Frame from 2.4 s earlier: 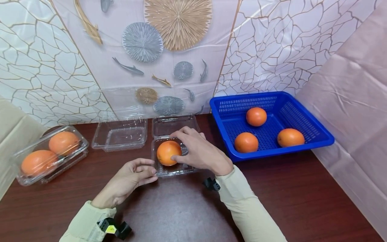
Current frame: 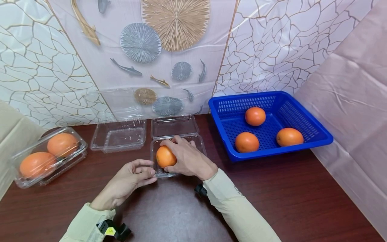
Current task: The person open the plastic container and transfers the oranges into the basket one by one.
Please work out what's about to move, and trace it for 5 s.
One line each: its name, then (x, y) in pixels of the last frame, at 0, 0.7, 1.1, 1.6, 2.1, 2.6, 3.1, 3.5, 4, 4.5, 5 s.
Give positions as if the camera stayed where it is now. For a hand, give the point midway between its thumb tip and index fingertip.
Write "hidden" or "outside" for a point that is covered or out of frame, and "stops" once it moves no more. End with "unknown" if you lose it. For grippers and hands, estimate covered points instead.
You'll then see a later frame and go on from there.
orange: (166, 157) (168, 154) (170, 152) (173, 148) (176, 146) (177, 146) (180, 143) (183, 141) (187, 137) (194, 133) (202, 129)
right hand: (167, 157) (169, 154) (170, 151) (172, 148) (175, 146) (175, 146) (178, 143) (181, 141) (185, 138) (191, 133) (200, 129)

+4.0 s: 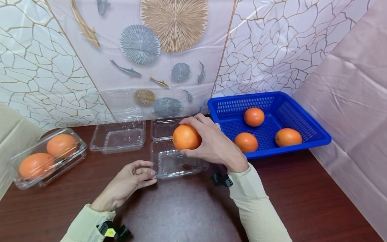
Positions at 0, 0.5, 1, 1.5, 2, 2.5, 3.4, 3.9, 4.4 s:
orange: (186, 138) (193, 134) (201, 130) (208, 126) (219, 122) (231, 120) (239, 123) (235, 126) (235, 132)
right hand: (184, 138) (190, 134) (199, 129) (207, 126) (218, 120) (230, 118) (239, 120) (236, 123) (235, 125)

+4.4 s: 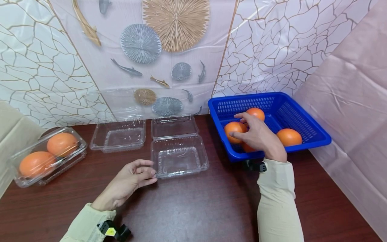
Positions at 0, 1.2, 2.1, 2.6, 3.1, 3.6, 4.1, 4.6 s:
orange: (235, 132) (241, 125) stops
clear plastic clamshell container: (178, 147) (178, 147) (178, 147) (178, 147) (177, 146) (177, 143) (176, 141) (175, 138)
right hand: (236, 125) (217, 122) (196, 130) (193, 135) (196, 136) (199, 138) (196, 133) (193, 129)

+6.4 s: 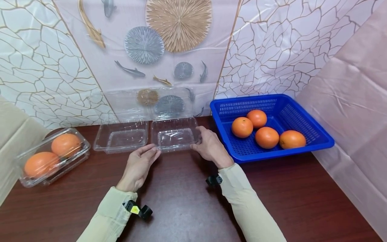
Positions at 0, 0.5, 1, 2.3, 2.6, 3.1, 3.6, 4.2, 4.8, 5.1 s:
clear plastic container with two oranges: (53, 157) (53, 157) (53, 157) (53, 157) (53, 157) (49, 154) (50, 154) (47, 161) (46, 173) (50, 180)
left hand: (159, 147) (160, 146) (160, 149) (59, 151) (33, 156) (26, 158) (25, 156) (16, 169) (13, 177) (17, 183)
right hand: (197, 136) (195, 135) (195, 134) (129, 143) (110, 146) (81, 154) (70, 164) (76, 162) (81, 167) (87, 173)

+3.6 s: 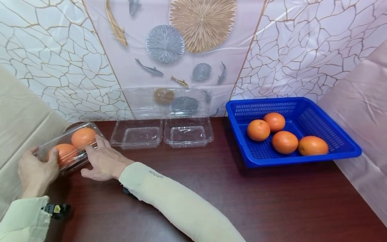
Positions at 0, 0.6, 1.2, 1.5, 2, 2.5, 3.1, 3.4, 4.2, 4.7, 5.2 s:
clear plastic container with two oranges: (71, 148) (68, 154) (68, 166) (71, 173) (84, 179) (107, 183) (136, 182) (149, 180) (178, 175) (183, 172) (184, 171)
left hand: (49, 148) (41, 160) (38, 167) (41, 173) (53, 177) (79, 176) (111, 174) (126, 173) (159, 172) (167, 177) (168, 176)
right hand: (89, 158) (94, 157) (99, 162) (104, 168) (117, 176) (138, 182) (166, 182) (178, 182) (203, 179) (209, 176) (209, 174)

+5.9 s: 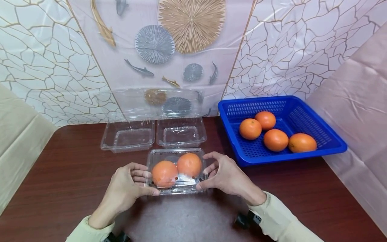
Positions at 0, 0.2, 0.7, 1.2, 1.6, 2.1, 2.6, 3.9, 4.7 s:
clear plastic container with two oranges: (177, 171) (176, 172) (177, 174) (177, 174) (177, 174) (178, 175) (178, 173) (180, 167) (182, 164)
right hand: (203, 170) (203, 171) (204, 171) (204, 170) (204, 171) (205, 172) (205, 169) (207, 146) (188, 153)

